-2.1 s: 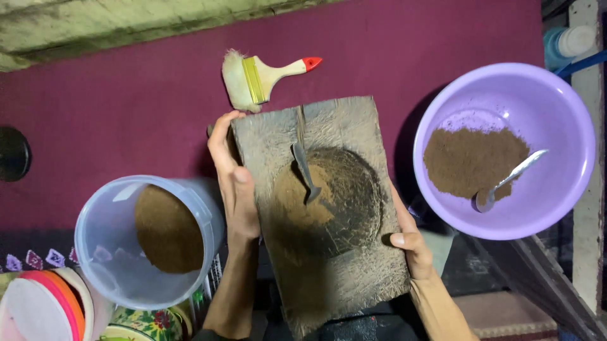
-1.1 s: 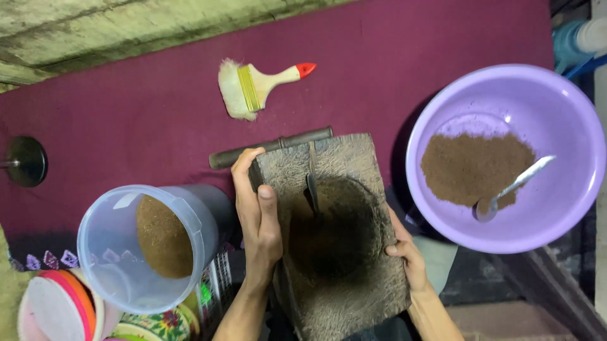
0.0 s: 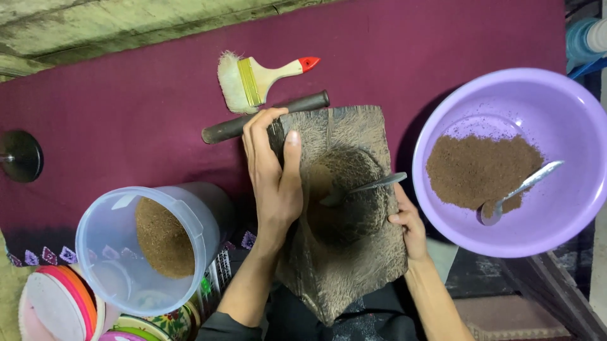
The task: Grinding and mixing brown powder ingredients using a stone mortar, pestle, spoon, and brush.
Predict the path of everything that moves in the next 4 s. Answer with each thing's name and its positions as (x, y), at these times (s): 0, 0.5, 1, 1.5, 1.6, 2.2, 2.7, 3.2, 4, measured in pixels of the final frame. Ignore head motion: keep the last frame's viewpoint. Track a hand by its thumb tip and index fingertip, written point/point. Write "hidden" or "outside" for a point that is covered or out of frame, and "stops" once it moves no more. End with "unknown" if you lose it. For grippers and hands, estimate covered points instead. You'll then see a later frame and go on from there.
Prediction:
rectangular stone mortar: (337, 207) (332, 202) (333, 213) (330, 197) (332, 192) (333, 190) (334, 193) stops
dark-handled metal spoon: (365, 188) (364, 186) (354, 206) (337, 170) (334, 180) (341, 170) (352, 185) (322, 202) (342, 194)
left hand: (295, 133)/(289, 112) (284, 127)/(281, 111) (282, 133)/(279, 107) (291, 141)/(274, 92) (293, 141)/(275, 91) (293, 141)/(276, 93) stops
right hand: (384, 222)/(380, 169) (379, 230)/(388, 191) (368, 213)/(374, 204) (359, 181)/(345, 171) (353, 188)/(340, 188) (350, 174)/(344, 164) (373, 195)/(367, 189) (330, 212)/(327, 207) (361, 203)/(351, 192)

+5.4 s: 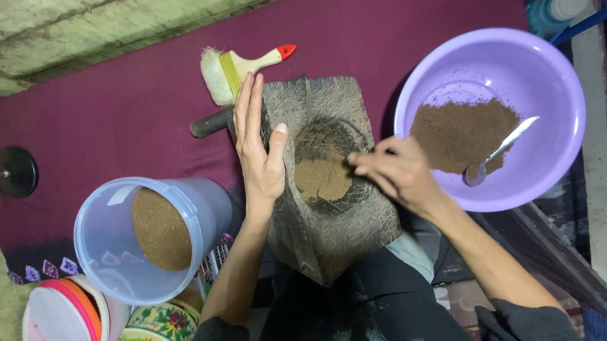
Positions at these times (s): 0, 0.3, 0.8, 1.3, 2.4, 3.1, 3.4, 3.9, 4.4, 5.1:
rectangular stone mortar: (321, 176) (320, 174) (320, 175) (324, 173) (316, 168) (321, 165) stops
dark-handled metal spoon: (349, 161) (347, 160) (336, 159) (333, 152) (369, 178) (371, 163) (387, 160) (385, 182) (331, 171) (346, 191)
left hand: (284, 121)/(263, 78) (282, 121)/(259, 78) (264, 119)/(256, 79) (264, 119)/(255, 80) (277, 120)/(260, 74) (268, 118)/(253, 76) (266, 117)/(250, 77) (268, 120)/(249, 74) (263, 113)/(243, 74) (264, 112)/(247, 72)
right hand: (361, 166)/(354, 157) (363, 166)/(359, 160) (349, 167)/(339, 157) (345, 154)/(335, 151) (377, 185)/(376, 182) (376, 168)/(374, 159) (398, 164)/(394, 158) (382, 177)/(376, 192) (338, 165)/(335, 180) (341, 196)/(338, 205)

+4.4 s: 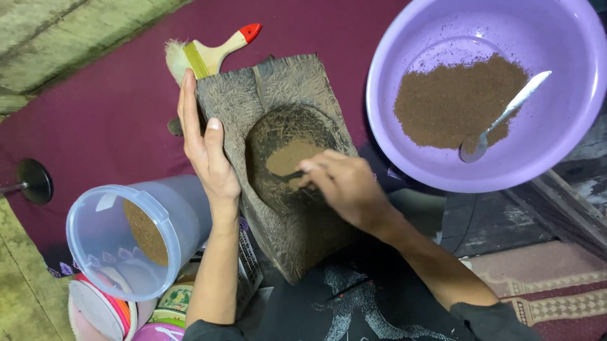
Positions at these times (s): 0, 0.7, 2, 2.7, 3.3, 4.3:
rectangular stone mortar: (283, 163) (285, 163) (292, 172) (281, 169) stops
dark-handled metal spoon: (300, 172) (314, 195) (331, 175) (316, 178) (321, 162) (318, 192)
left hand: (218, 117)/(191, 76) (217, 116)/(193, 74) (231, 116)/(210, 75) (229, 117)/(204, 72) (231, 118)/(206, 73) (283, 237)/(252, 171)
right hand: (306, 166)/(306, 182) (307, 200)/(307, 209) (326, 175)/(325, 180) (335, 196)/(322, 179) (346, 179)/(334, 167) (333, 205)/(328, 199)

